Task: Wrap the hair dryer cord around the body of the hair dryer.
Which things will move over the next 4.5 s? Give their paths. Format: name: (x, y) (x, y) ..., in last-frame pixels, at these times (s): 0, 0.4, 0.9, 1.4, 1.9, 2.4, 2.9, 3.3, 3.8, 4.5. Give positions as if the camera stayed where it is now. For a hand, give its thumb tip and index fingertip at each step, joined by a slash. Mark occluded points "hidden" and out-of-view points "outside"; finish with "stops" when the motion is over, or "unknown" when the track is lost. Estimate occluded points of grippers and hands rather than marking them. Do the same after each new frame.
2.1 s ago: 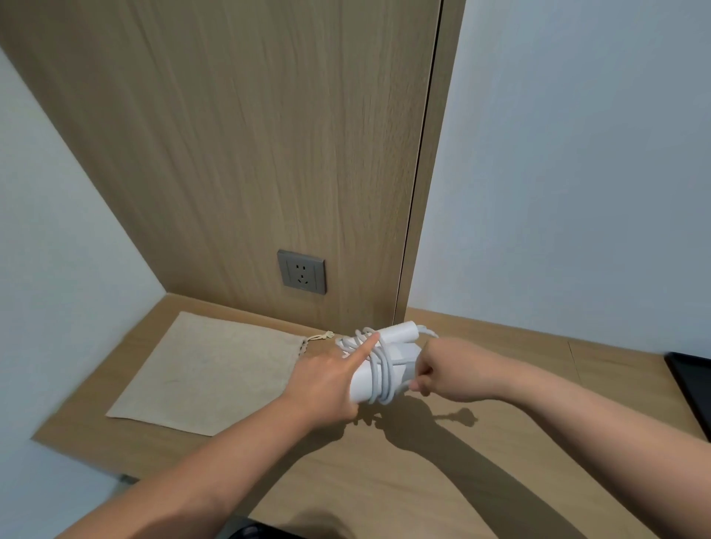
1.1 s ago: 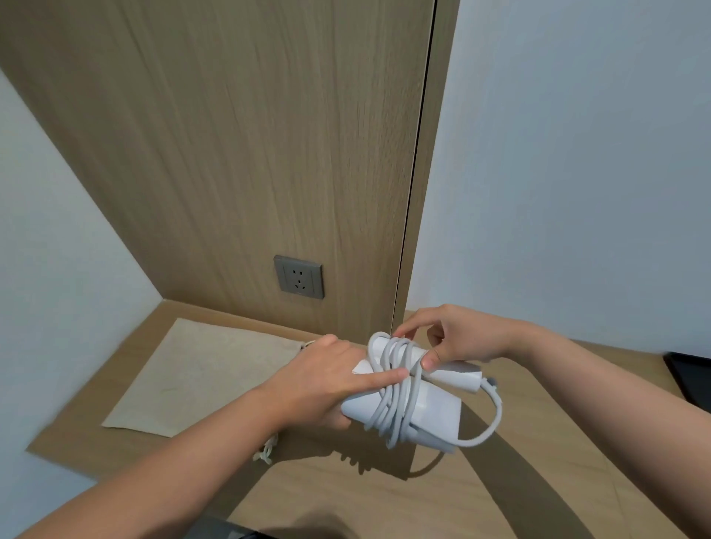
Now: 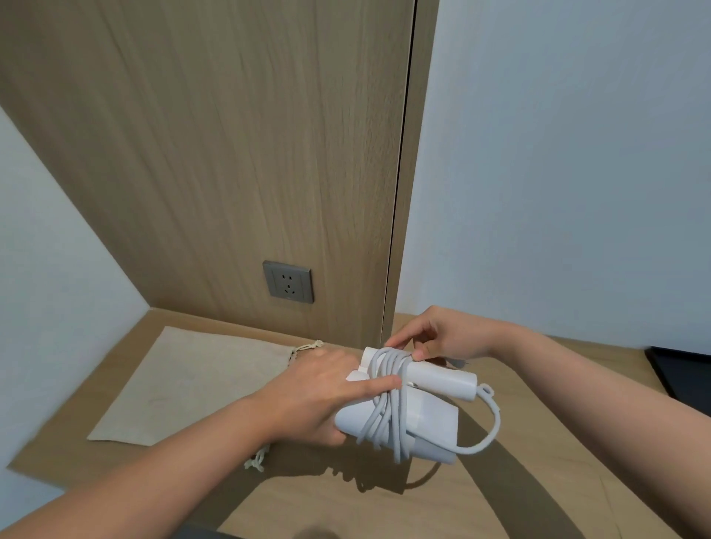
white hair dryer with cord: (404, 406) (397, 389) (393, 394) (392, 404) (389, 398) (386, 396) (386, 403) (393, 363) (378, 361) (378, 364)
left hand: (355, 427)/(395, 371) (355, 424)/(379, 347) (343, 415)/(385, 355) (341, 399)/(393, 360) (336, 390)/(376, 332) (342, 391)/(379, 336) (345, 401)/(379, 348) (354, 342)/(321, 316) (373, 334)/(352, 329) (375, 343)/(354, 326)
right hand: (408, 351)/(388, 349) (421, 340)/(422, 344) (403, 336)/(394, 368) (395, 411)/(380, 378) (391, 403)/(383, 335) (391, 390)/(395, 351) (390, 396)/(384, 352) (409, 358)/(410, 344) (390, 355)/(394, 335) (400, 335)/(391, 346)

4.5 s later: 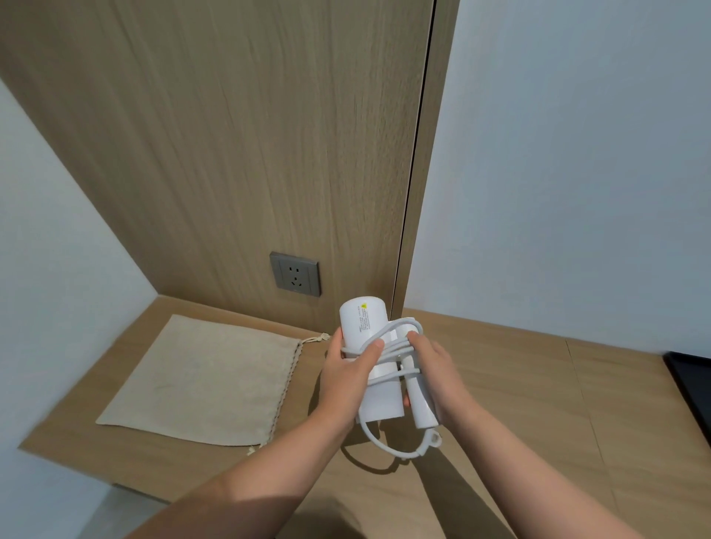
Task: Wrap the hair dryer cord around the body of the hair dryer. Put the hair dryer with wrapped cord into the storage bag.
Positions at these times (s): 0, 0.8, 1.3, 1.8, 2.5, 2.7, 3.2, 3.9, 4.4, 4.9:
white hair dryer with cord: (384, 361) (386, 354) (390, 357) (375, 376) (418, 416) (393, 433) (383, 408) (356, 435) (343, 427) (335, 424)
beige drawstring storage bag: (206, 380) (206, 380) (206, 380) (205, 384) (261, 380) (267, 377) (276, 377) (262, 384) (268, 385) (259, 385)
left hand: (382, 340)/(361, 322) (383, 335)/(363, 317) (320, 344)/(323, 346) (274, 416)/(273, 406) (329, 371)/(314, 381) (336, 370)/(321, 381) (339, 402)/(336, 406) (338, 391)/(339, 399) (306, 442)/(302, 438) (317, 408)/(310, 397)
right hand: (408, 333)/(398, 343) (411, 325)/(396, 339) (411, 328)/(402, 346) (392, 344)/(390, 366) (425, 367)/(420, 391) (395, 384)/(389, 405) (392, 367)/(387, 394) (351, 387)/(355, 402) (354, 379)/(354, 409) (344, 375)/(343, 405)

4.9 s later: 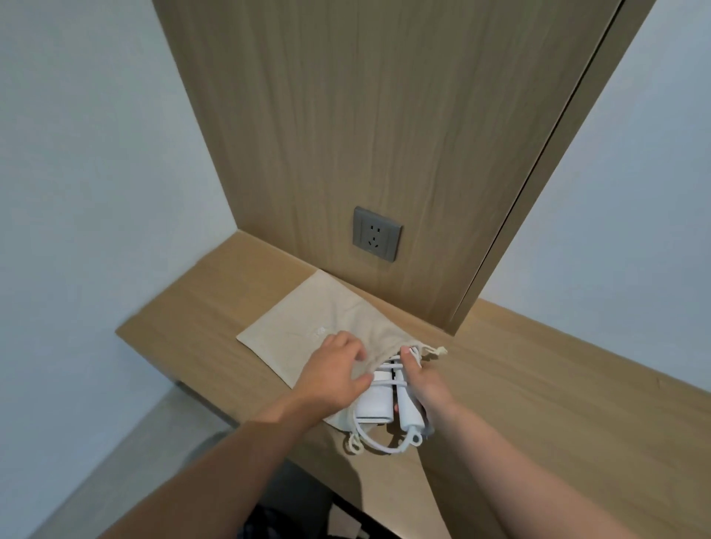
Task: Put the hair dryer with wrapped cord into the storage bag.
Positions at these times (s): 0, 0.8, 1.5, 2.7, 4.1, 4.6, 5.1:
white hair dryer with cord: (384, 389) (383, 388) (397, 391) (404, 393) (388, 386) (383, 385) (383, 379)
left hand: (372, 369)/(366, 357) (373, 354)/(369, 357) (409, 395)/(406, 340) (411, 403)/(413, 346) (400, 336)/(404, 341) (389, 349)/(398, 337) (385, 421)/(371, 345)
right hand: (402, 345)/(395, 374) (398, 396)/(399, 361) (419, 388)/(409, 370) (417, 394)/(405, 409) (397, 367)/(394, 375) (388, 357)/(396, 349) (391, 364)/(390, 381)

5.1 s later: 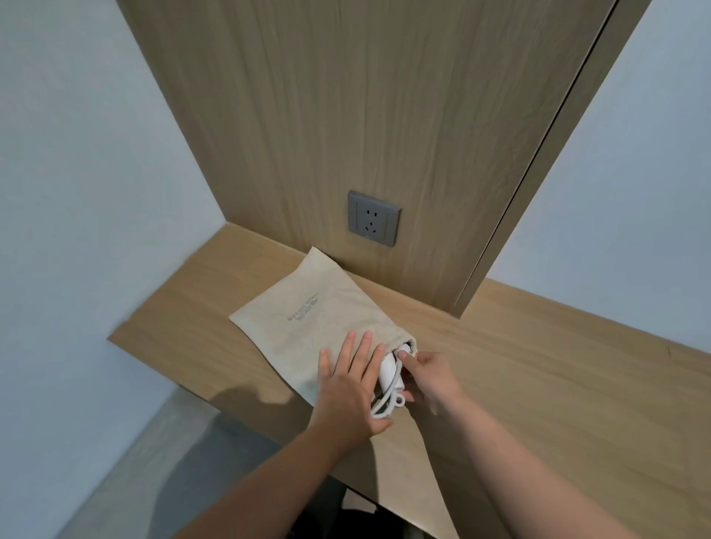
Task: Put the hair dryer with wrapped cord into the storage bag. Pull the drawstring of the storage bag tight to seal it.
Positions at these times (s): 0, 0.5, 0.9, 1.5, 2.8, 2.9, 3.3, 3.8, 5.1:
white hair dryer with cord: (390, 370) (385, 364) (376, 369) (357, 385) (370, 382) (374, 364) (398, 295) hidden hidden
beige drawstring storage bag: (322, 328) (321, 319) (330, 312) (326, 323) (335, 316) (334, 311) (384, 293) (425, 296) (423, 308)
left hand: (395, 413)/(375, 336) (386, 399)/(368, 345) (365, 396)/(346, 326) (324, 416)/(317, 380) (349, 389)/(343, 384) (352, 370)/(344, 365) (361, 254)/(356, 262) (368, 211)/(360, 225) (360, 231)/(354, 246)
right hand: (398, 353)/(398, 371) (420, 370)/(419, 384) (416, 381)/(415, 385) (370, 423)/(363, 346) (400, 369)/(408, 370) (409, 359)/(418, 362) (456, 255)/(474, 272) (532, 225)/(538, 246) (433, 248)/(451, 255)

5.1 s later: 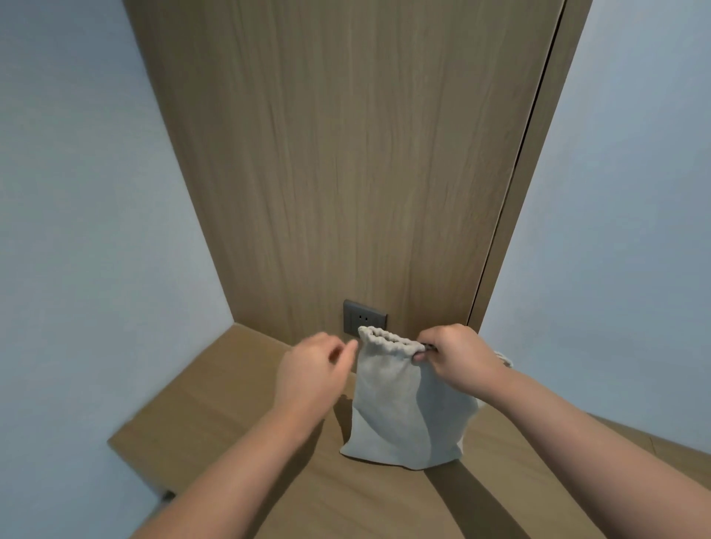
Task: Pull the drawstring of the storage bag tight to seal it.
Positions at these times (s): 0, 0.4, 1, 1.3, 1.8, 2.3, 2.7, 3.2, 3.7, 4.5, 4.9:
beige drawstring storage bag: (407, 402) (408, 410) (408, 401) (404, 401) (403, 402) (400, 400) (400, 399) (429, 418) (428, 416) (423, 427) (424, 432)
left hand: (353, 337)/(348, 349) (373, 333)/(363, 362) (365, 326)/(353, 354) (371, 324)/(354, 354) (374, 326)/(359, 353) (354, 311)/(366, 321) (310, 308)/(323, 314) (426, 363)/(426, 374) (428, 351)/(417, 371) (400, 352)/(403, 370) (439, 391)/(429, 374)
right hand: (413, 349)/(428, 355) (408, 362)/(419, 359) (525, 307)/(526, 332) (521, 317)/(501, 322) (493, 351)/(480, 373) (467, 329)/(461, 333) (525, 322)/(515, 323) (480, 276)/(474, 286) (493, 325)/(476, 358) (471, 347)/(463, 362) (461, 339)/(462, 358)

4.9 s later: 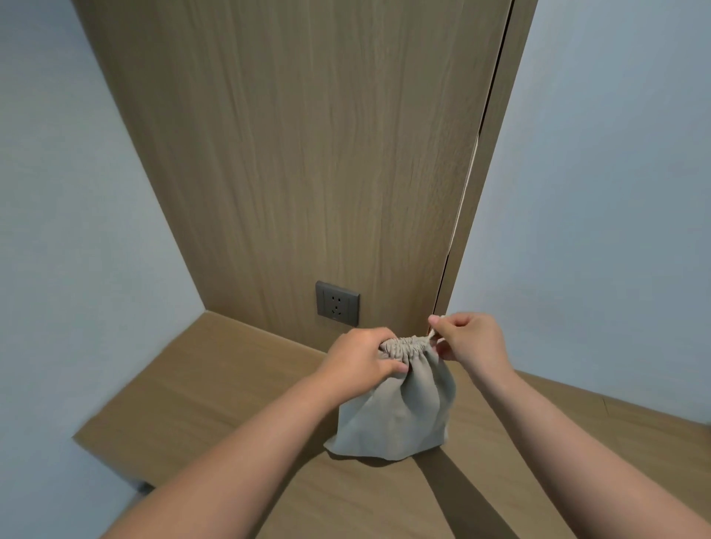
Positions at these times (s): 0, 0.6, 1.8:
beige drawstring storage bag: (396, 405) (349, 404) (278, 387)
left hand: (409, 365)/(400, 349) (349, 324)/(342, 333) (314, 438)/(311, 377)
right hand: (430, 315)/(431, 332) (370, 336)/(387, 349) (335, 416)/(341, 390)

